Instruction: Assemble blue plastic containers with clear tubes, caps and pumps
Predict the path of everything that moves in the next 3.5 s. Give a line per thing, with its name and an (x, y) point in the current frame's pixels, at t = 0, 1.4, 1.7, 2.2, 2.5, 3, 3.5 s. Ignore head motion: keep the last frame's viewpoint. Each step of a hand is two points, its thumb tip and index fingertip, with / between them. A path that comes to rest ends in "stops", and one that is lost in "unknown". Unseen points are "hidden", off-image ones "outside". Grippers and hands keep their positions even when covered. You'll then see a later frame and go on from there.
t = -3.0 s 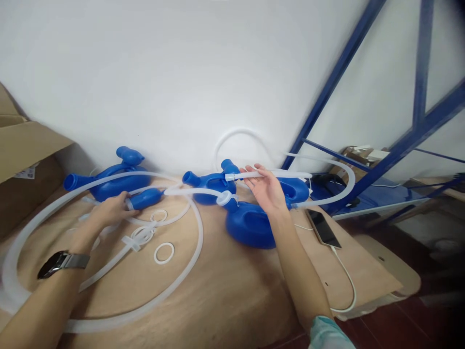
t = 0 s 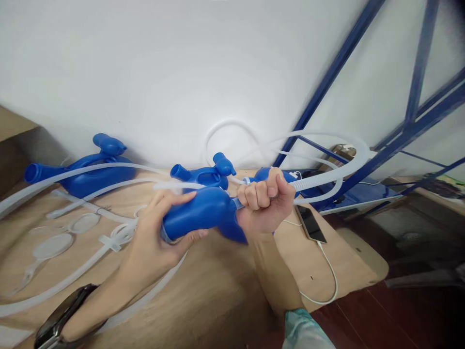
blue bottle-shaped funnel: (199, 210) (201, 210) (202, 218) (203, 216) (202, 210) (177, 200) (175, 198)
clear tube with cap: (357, 157) (322, 179) (335, 177) (327, 174) (326, 183) (296, 183) (295, 183)
left hand: (203, 222)/(196, 197) (197, 222)/(196, 195) (202, 234)/(200, 197) (200, 230)/(204, 194) (192, 220)/(207, 199) (183, 216)/(176, 169) (180, 214)/(174, 170)
right hand: (281, 169)/(271, 196) (296, 165)/(275, 197) (287, 159)/(266, 196) (270, 157)/(255, 190) (267, 164)/(257, 191) (234, 187)/(221, 180) (219, 190)/(220, 172)

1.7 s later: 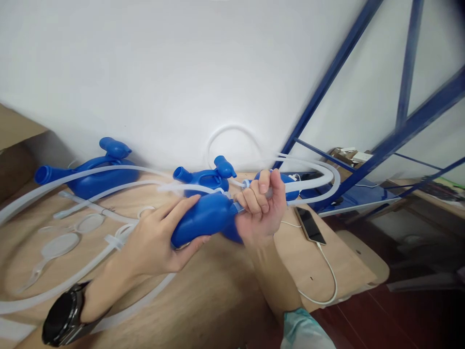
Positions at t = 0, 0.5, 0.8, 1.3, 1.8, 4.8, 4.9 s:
blue bottle-shaped funnel: (205, 216) (206, 214) (205, 209) (183, 198) (181, 196) (167, 166) (182, 178)
clear tube with cap: (325, 176) (318, 174) (318, 183) (291, 182) (291, 182) (255, 169) (270, 180)
left hand: (205, 231)/(203, 196) (203, 227)/(207, 193) (196, 219)/(210, 198) (188, 214)/(184, 170) (185, 212)/(182, 170) (164, 166)/(164, 160) (174, 176)/(175, 169)
right hand: (283, 161)/(265, 195) (268, 159)/(255, 190) (266, 166)/(256, 191) (235, 186)/(224, 180) (221, 189)/(222, 173) (252, 150)/(255, 144) (263, 155)/(268, 149)

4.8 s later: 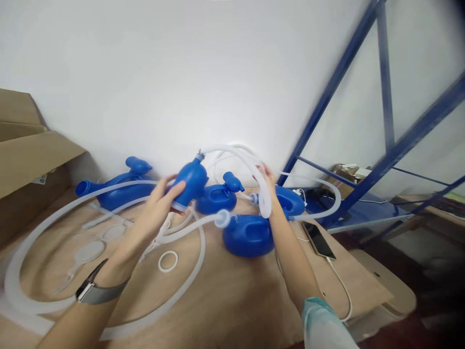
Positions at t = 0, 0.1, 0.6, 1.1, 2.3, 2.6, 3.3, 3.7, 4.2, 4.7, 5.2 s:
blue bottle-shaped funnel: (190, 181) (202, 191) (260, 236) (261, 223) (269, 204) (259, 198) stops
clear tube with cap: (262, 184) (276, 193) (293, 254) (296, 254) (282, 247) (252, 227) (344, 252) stops
blue plastic container: (248, 236) (248, 236) (248, 236) (256, 249) (257, 230) (253, 222) stops
blue plastic container: (216, 200) (216, 200) (216, 200) (216, 200) (216, 200) (216, 200) (216, 200) (216, 200) (211, 199) (208, 223) (210, 230)
small white ring: hidden hidden (162, 224) (162, 224) (162, 224) (162, 224) (162, 224) (162, 224) (166, 219) (162, 194) (180, 209)
left hand: (190, 182)/(186, 176) (198, 190)/(195, 184) (251, 230)/(243, 218) (256, 218)/(250, 207) (198, 208)/(195, 199) (190, 217)/(187, 203) (154, 209)/(154, 195) (147, 226)/(149, 213) (174, 225)/(172, 225) (169, 196)/(166, 195) (187, 215)/(176, 214)
right hand: (257, 167)/(260, 162) (268, 172)/(272, 166) (264, 211)/(262, 214) (258, 229)/(258, 219) (266, 215)/(278, 208) (257, 208)/(275, 197) unknown

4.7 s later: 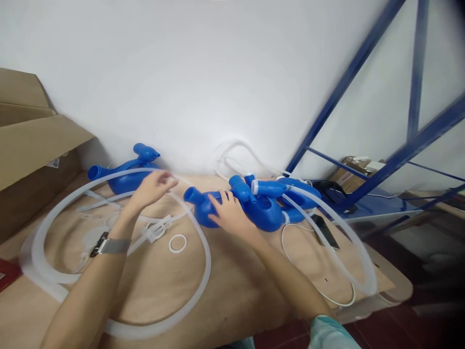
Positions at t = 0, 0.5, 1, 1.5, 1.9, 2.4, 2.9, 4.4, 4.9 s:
blue plastic container: (217, 209) (219, 217) (219, 215) (221, 217) (221, 217) (220, 217) (220, 216) (217, 213) (226, 211)
small white ring: (171, 180) (191, 195) (192, 194) (194, 198) (197, 201) (191, 209) hidden hidden (187, 196)
left hand: (178, 182)/(175, 182) (197, 201)/(186, 200) (204, 201)/(198, 191) (202, 208)/(204, 194) (211, 203)/(211, 190) (198, 179)/(201, 194) (212, 207)/(217, 196) (204, 189)/(203, 192) (173, 250)/(181, 243)
right hand: (211, 214)/(209, 195) (215, 208)/(217, 195) (205, 212)/(217, 199) (202, 212)/(211, 201) (203, 210)/(210, 201) (201, 216)/(206, 204) (201, 218)/(206, 204) (196, 211)/(202, 199) (234, 180)/(245, 171)

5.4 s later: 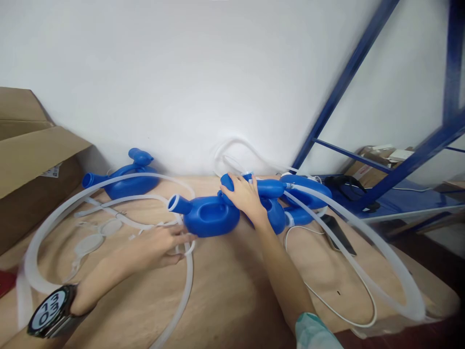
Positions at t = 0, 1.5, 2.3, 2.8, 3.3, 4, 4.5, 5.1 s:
blue bottle-shaped funnel: (230, 185) (203, 185) (208, 188) (200, 187) (231, 207) (218, 194) (198, 184) (211, 191)
large white ring: hidden (192, 182) (197, 188) (180, 194) (206, 219) (194, 198) (190, 171) (209, 176)
right hand: (223, 185)/(228, 174) (211, 202)/(199, 185) (214, 206)/(200, 187) (242, 209)/(254, 153) (250, 213)/(256, 162) (249, 198)/(242, 179) (199, 208)/(205, 173) (210, 190)/(216, 174)

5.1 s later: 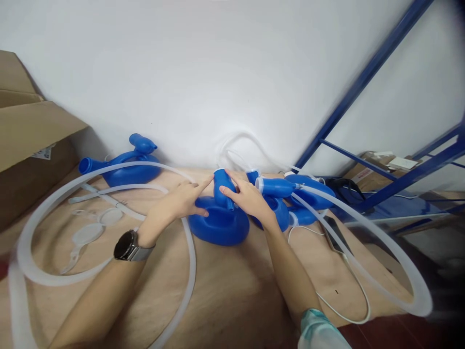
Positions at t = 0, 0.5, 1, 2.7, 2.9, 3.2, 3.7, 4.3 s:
blue plastic container: (219, 222) (222, 211) (223, 213) (219, 211) stops
long coiled clear tube: (193, 271) (193, 271) (193, 271) (201, 266) (174, 263) (170, 261) (157, 258) (162, 259)
left hand: (205, 213)/(213, 177) (216, 206)/(211, 174) (217, 206)/(210, 183) (174, 173)/(167, 171) (176, 173)/(172, 159) (174, 175)/(158, 128) (203, 176)/(202, 173) (211, 181)/(210, 177)
right hand: (221, 186)/(226, 169) (232, 189)/(233, 175) (224, 191)/(227, 177) unknown

